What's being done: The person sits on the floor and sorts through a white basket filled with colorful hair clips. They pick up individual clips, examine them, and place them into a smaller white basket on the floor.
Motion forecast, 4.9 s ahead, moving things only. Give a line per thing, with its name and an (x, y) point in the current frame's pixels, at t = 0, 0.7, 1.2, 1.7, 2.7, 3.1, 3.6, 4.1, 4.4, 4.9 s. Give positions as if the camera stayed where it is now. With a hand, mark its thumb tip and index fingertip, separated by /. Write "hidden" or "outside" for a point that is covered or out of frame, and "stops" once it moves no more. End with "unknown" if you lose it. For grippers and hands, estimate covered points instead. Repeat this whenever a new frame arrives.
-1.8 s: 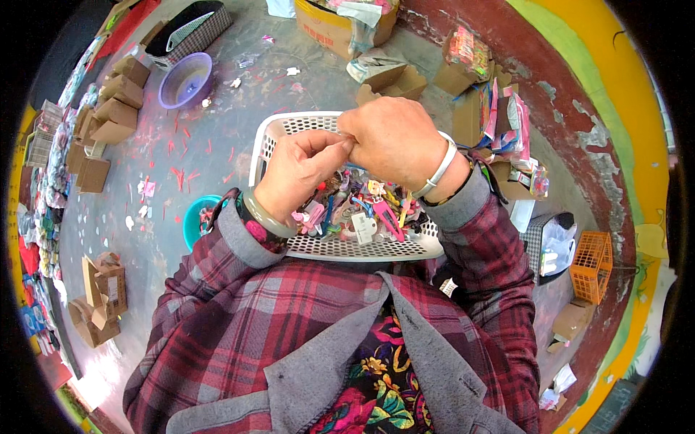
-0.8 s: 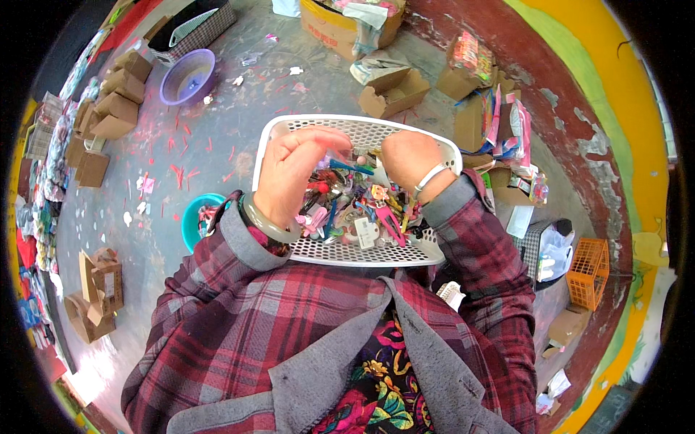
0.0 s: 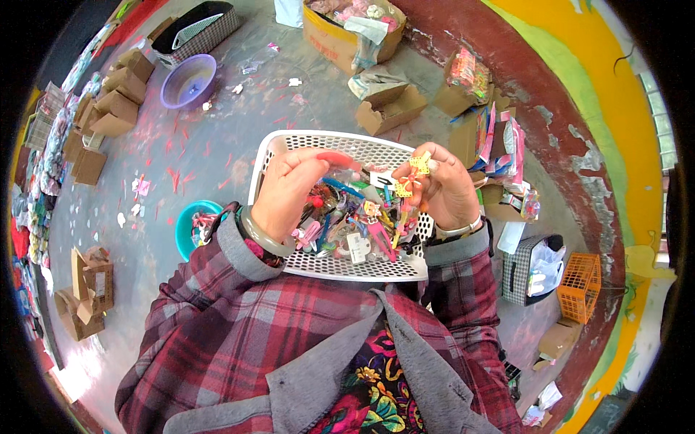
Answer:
red flat hair clip strip: (339, 159) (348, 160) (358, 164) (359, 168) (352, 173) stops
yellow and orange bow hair clip: (412, 177) (405, 171) (376, 168) (372, 172) (367, 178) (365, 179) (366, 180) (365, 181) (368, 177) (360, 184)
left hand: (324, 168)/(349, 165) (337, 166)/(359, 165) (343, 172)/(366, 164) (353, 177)/(371, 170) (345, 177)/(363, 174) (346, 183)/(369, 174) (348, 178)/(370, 171) (349, 182)/(369, 178) (353, 179)/(370, 176) (351, 174)/(367, 186)
right hand: (426, 160)/(419, 159) (420, 169)/(412, 156) (385, 173)/(388, 157) (390, 175)/(391, 159) (378, 181)/(381, 166) (378, 180)/(380, 166) (380, 181)/(380, 168) (377, 183)/(379, 171) (383, 178)/(386, 166) (371, 188)/(374, 174)

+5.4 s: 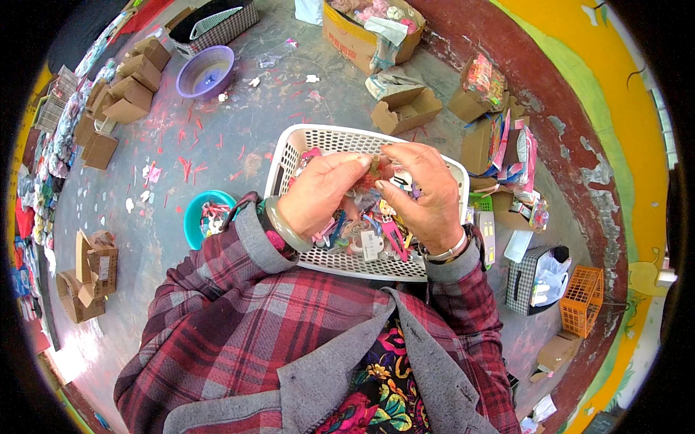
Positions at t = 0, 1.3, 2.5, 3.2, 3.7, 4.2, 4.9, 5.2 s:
red flat hair clip strip: hidden hidden (371, 169) (387, 166) (385, 163) (384, 174) (374, 173) (368, 181)
yellow and orange bow hair clip: (377, 170) (390, 164) (382, 170) (407, 157) (429, 174) hidden hidden hidden
left hand: (364, 160)/(383, 173) (368, 165)/(377, 147) (373, 183)/(381, 162) (372, 189)/(381, 164) (368, 182)/(380, 161) (374, 194)/(381, 165) (370, 188)/(374, 179) (361, 188)/(369, 181)
right hand: (385, 181)/(389, 161) (405, 165)/(401, 167) (397, 173)/(393, 162) (432, 156)/(422, 151) (452, 171)/(448, 159) (395, 184)/(394, 185) (387, 187)/(389, 186) (385, 190)/(385, 187)

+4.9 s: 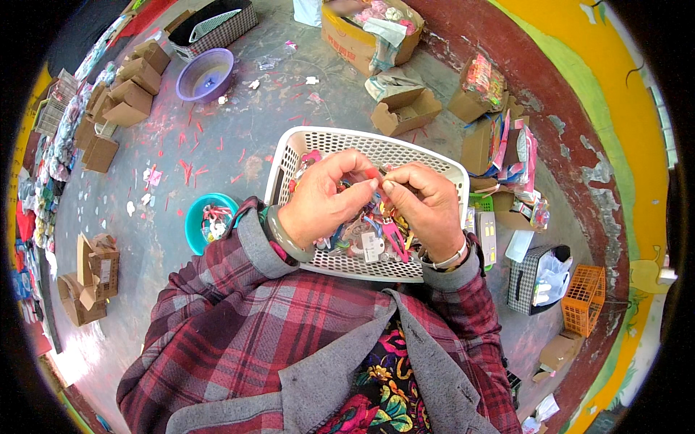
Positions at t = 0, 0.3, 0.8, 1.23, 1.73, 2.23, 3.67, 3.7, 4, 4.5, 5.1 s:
red flat hair clip strip: (374, 175) (369, 183) (366, 175) (364, 168) (359, 166) (360, 168) (379, 178) (379, 176) (377, 169) (389, 171) (386, 168)
yellow and orange bow hair clip: hidden hidden hidden (395, 174) (416, 162) (388, 177) (376, 195) (373, 196) (371, 192) (381, 200) (381, 194)
left hand: (370, 189)/(374, 181) (362, 190)/(369, 182) (360, 189)/(365, 183) (356, 174)/(360, 169) (360, 172)/(363, 168) (363, 181)/(370, 170) (371, 175)/(384, 189) (370, 173)/(385, 187) (366, 167)/(382, 180) (367, 168)/(382, 178) (374, 177)/(386, 177)
right hand: (387, 189)/(389, 187) (385, 192)/(385, 189) (379, 194)/(379, 189) (406, 182)/(402, 152) (424, 171)/(412, 162) (402, 191)/(401, 180) (392, 196)/(388, 182) (389, 197)/(385, 182) (384, 205)/(383, 179) (391, 190)/(399, 163) (393, 180)/(389, 177)

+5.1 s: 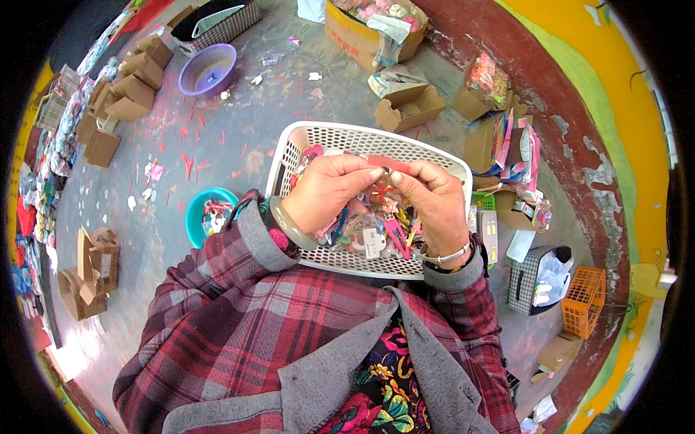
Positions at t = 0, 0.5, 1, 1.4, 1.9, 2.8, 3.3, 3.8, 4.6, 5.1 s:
red flat hair clip strip: (389, 164) (399, 161) (398, 163) (391, 168) (385, 168) (397, 158) (401, 162) (406, 167) (397, 164) hidden
yellow and orange bow hair clip: (383, 190) (386, 188) (391, 190) (387, 196) (392, 190) hidden hidden (405, 188) hidden hidden
left hand: (376, 173)/(389, 173) (387, 198)/(392, 198) (385, 189)/(392, 192) (378, 184)/(391, 186) (373, 172)/(389, 170) (389, 168)/(403, 167) (387, 177)/(402, 170) (388, 167)/(405, 167) (389, 174)/(403, 168) (390, 182)/(404, 171)
right hand: (396, 176)/(392, 172) (403, 173)/(398, 173) (403, 172)/(397, 174) (395, 176)/(393, 183) (404, 169)/(397, 185) (404, 177)/(407, 159) (406, 175)/(411, 164) (427, 160)/(415, 168) (402, 176)/(408, 161) (403, 177)/(408, 164)

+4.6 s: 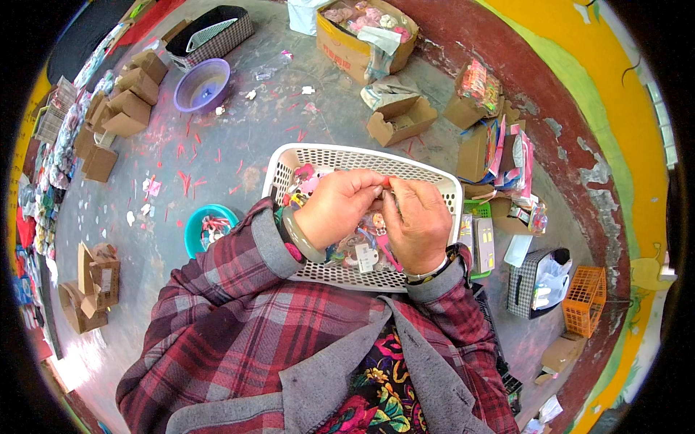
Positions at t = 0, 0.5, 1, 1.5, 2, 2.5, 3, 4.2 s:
left hand: (379, 192)/(393, 185) (380, 200)/(394, 188) (379, 201)/(394, 191) (379, 201)/(394, 192) (383, 201)/(392, 196) (381, 199)/(392, 189) (383, 198)/(393, 189) (365, 179)/(378, 181)
right hand: (391, 194)/(397, 179) (393, 195)/(397, 182) (393, 198)/(396, 184) (394, 198)/(397, 182) (397, 198)/(399, 188) (393, 196)/(399, 185) (396, 199)/(400, 190) (473, 237)/(473, 235)

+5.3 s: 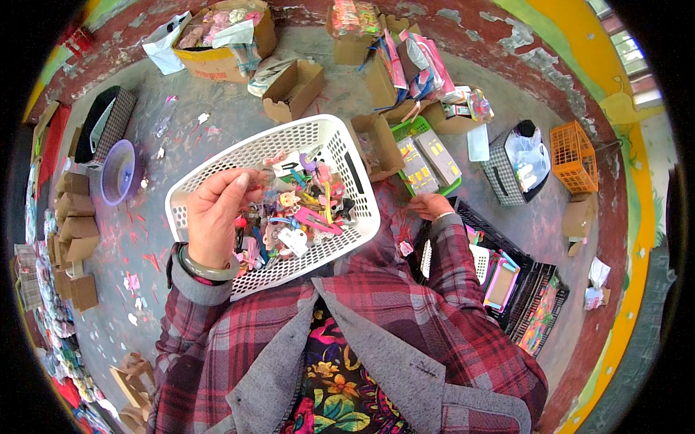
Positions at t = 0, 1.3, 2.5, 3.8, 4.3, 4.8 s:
yellow and orange bow hair clip: (256, 191) (260, 190) (278, 203) (271, 195) (276, 197) (280, 208)
left hand: (239, 179)/(251, 173) (243, 179)/(257, 175) (264, 187)/(274, 184) (256, 182)/(265, 179) (267, 190)/(273, 182) (269, 190)/(276, 191)
right hand: (413, 198)/(410, 200) (420, 139)/(413, 127) (296, 181)/(281, 174) (300, 174)/(288, 174) (288, 181)/(287, 182) (285, 184)/(288, 187)

